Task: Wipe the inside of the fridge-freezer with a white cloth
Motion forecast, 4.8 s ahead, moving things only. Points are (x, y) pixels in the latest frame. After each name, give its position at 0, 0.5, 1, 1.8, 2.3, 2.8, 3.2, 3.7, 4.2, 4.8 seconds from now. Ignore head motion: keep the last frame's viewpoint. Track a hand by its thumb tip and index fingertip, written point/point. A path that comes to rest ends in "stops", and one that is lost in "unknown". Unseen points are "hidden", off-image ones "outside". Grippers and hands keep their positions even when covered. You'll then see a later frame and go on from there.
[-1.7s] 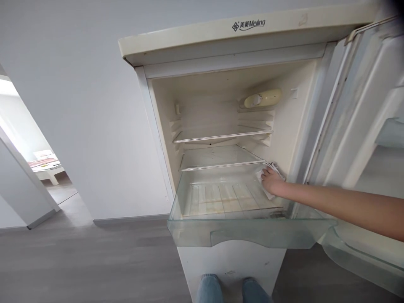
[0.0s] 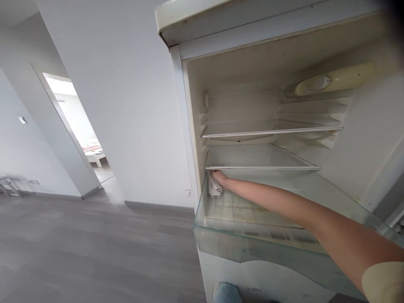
white cloth: (215, 187) (211, 203) (205, 228) (223, 200) (291, 203) (258, 204) (219, 206) (273, 210) (295, 216) (291, 216)
clear plastic fridge drawer: (278, 219) (278, 219) (278, 219) (278, 219) (289, 229) (284, 227) (293, 229) (285, 227) stops

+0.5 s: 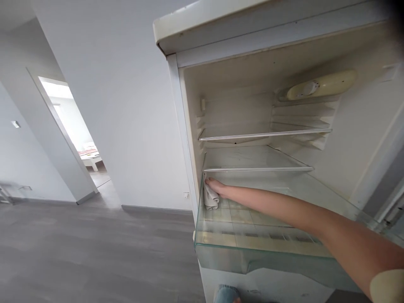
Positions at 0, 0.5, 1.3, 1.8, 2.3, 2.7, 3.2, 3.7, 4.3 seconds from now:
white cloth: (209, 205) (204, 230) (221, 202) (288, 204) (256, 205) (217, 208) (270, 211) (292, 217) (288, 216)
clear plastic fridge drawer: (278, 226) (278, 226) (278, 226) (284, 229) (280, 227) (289, 229) (281, 227) stops

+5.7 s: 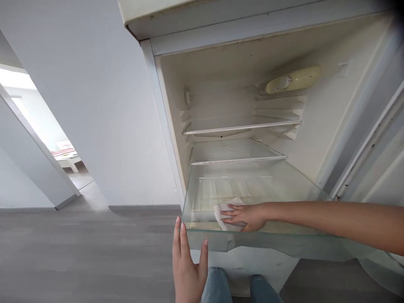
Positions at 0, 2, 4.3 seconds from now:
white cloth: (229, 215) (214, 232) (188, 230)
right hand: (245, 235)/(222, 221) (190, 231)/(194, 249) (198, 240)/(187, 228)

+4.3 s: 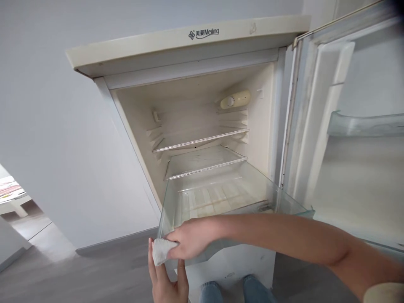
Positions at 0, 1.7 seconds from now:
white cloth: (163, 250) (291, 201)
left hand: (179, 254)/(154, 241) (187, 254)/(176, 241)
right hand: (172, 257)/(162, 248) (278, 220)/(280, 205)

